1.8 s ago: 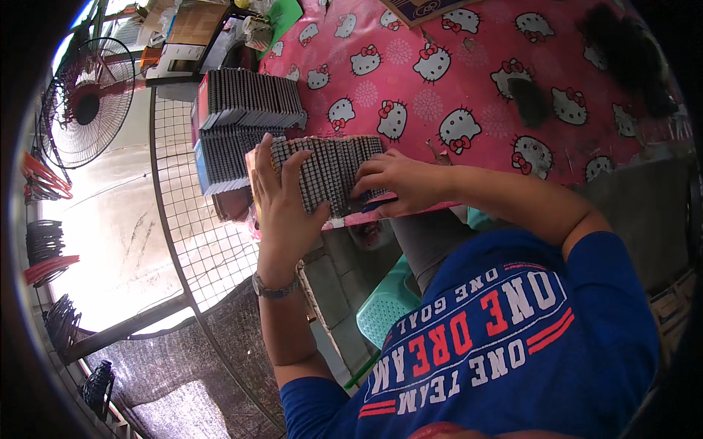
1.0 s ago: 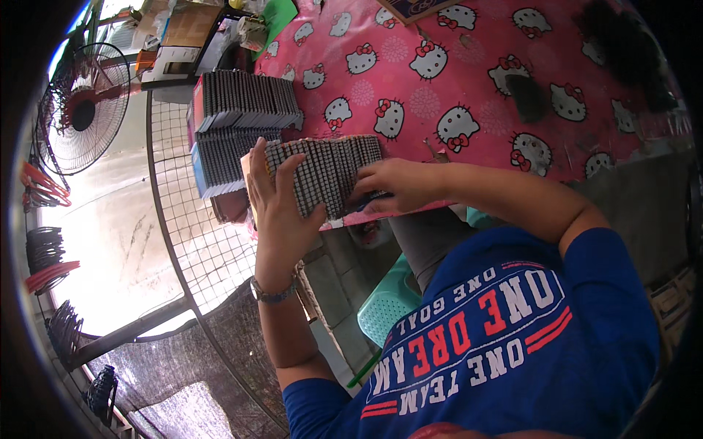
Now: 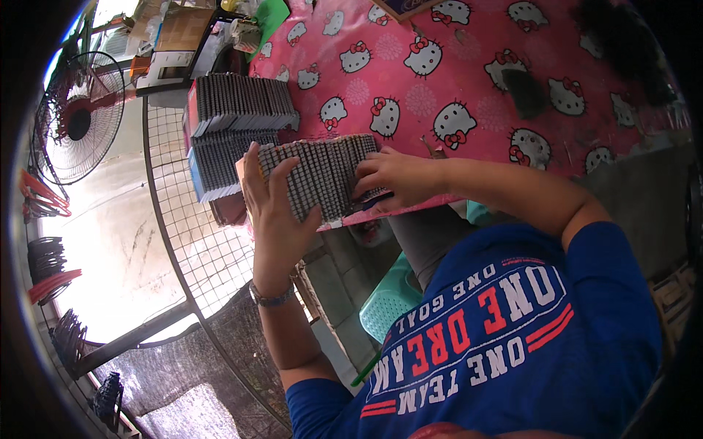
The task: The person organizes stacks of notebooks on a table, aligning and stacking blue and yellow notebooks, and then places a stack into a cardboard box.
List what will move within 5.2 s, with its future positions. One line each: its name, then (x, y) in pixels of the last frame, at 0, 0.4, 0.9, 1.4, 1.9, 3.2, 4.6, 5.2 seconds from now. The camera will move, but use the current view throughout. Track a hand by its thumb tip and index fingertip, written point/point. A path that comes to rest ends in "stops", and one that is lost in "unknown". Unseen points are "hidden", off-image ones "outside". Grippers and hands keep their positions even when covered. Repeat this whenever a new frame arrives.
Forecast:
blue-handled cutting pliers: (370, 201) (372, 201) (377, 200) (380, 198) (375, 197) hidden (389, 181) (389, 181)
right hand: (374, 210)/(359, 195) (378, 207)/(362, 195) (384, 211)/(366, 196) (382, 205)/(369, 193) (386, 206)/(373, 197) (390, 206)/(378, 195) (397, 194)/(384, 181) (398, 196)/(388, 185)

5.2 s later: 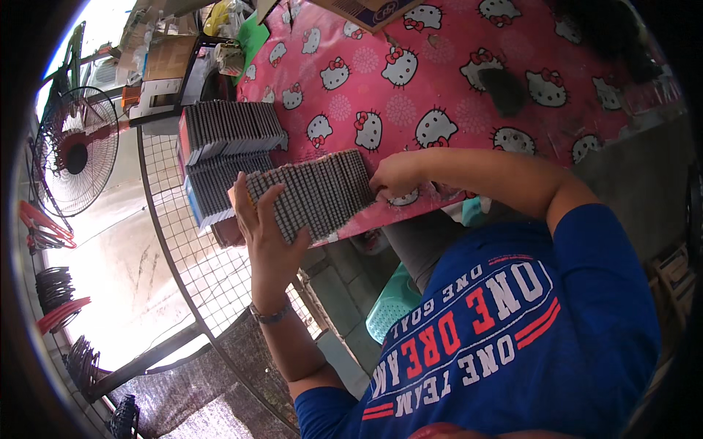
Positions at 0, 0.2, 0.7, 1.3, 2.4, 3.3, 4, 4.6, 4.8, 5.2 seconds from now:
stack of yellow spiral notebooks: (302, 196) (302, 196) (302, 196) (303, 195) (309, 183) (305, 186) (291, 212) stops
blue-handled cutting pliers: (378, 192) (380, 193) (379, 192) hidden (411, 139) (435, 136) (343, 207) (330, 221) (335, 218) (340, 215)
left hand: (296, 231)/(278, 187) (296, 231)/(278, 187) (298, 230)/(279, 187) (298, 228)/(280, 186) (332, 205)/(337, 187) (330, 213)/(337, 195) (304, 264)/(314, 240) (319, 254)/(313, 249) (322, 253)/(318, 245) (322, 253)/(318, 245)
right hand: (388, 205)/(378, 196) (385, 199)/(374, 189) (391, 201)/(379, 191) (391, 200)/(387, 190) (353, 166)/(347, 146) (447, 146)/(423, 121) (358, 196)/(332, 191) (341, 203)/(342, 199) (333, 199)/(329, 196) (341, 199)/(336, 193)

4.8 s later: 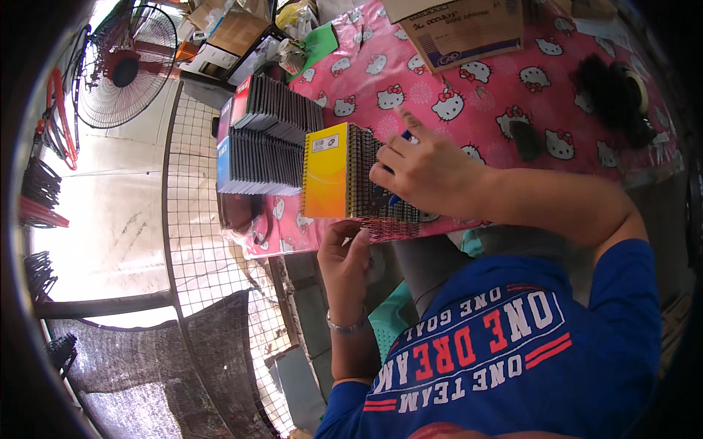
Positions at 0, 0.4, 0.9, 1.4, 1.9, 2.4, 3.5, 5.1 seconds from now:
blue-handled cutting pliers: (388, 195) (390, 197) (389, 198) (387, 204) (389, 204) (390, 204) (401, 203) (457, 158)
left hand: (361, 229)/(357, 222) (360, 230)/(356, 223) (362, 226)/(359, 223) (368, 227)/(366, 224) (373, 229)/(372, 229) (379, 231)/(376, 229) (386, 229)/(382, 225) (366, 367)/(381, 368)
right hand: (396, 175)/(393, 171) (399, 179)/(396, 174) (397, 181)/(397, 173) (400, 185)/(400, 179) (405, 191)/(404, 185) (407, 190)/(407, 182) (412, 190)/(410, 182) (455, 166)/(444, 151)

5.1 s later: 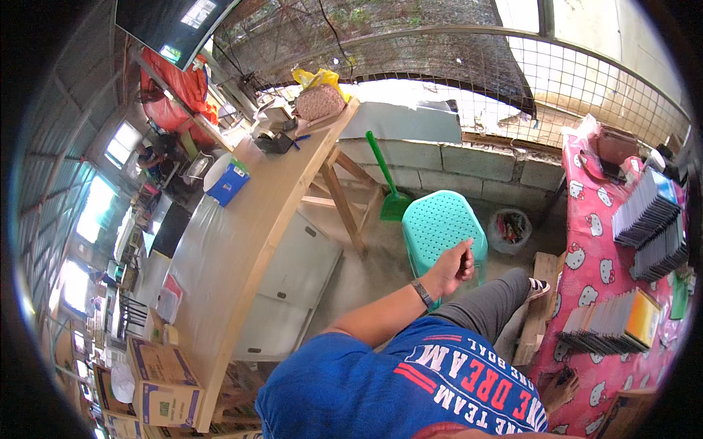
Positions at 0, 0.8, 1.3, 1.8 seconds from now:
left hand: (470, 241)/(465, 257) (460, 240)/(451, 259) (454, 249)/(458, 251) (461, 244)/(464, 260)

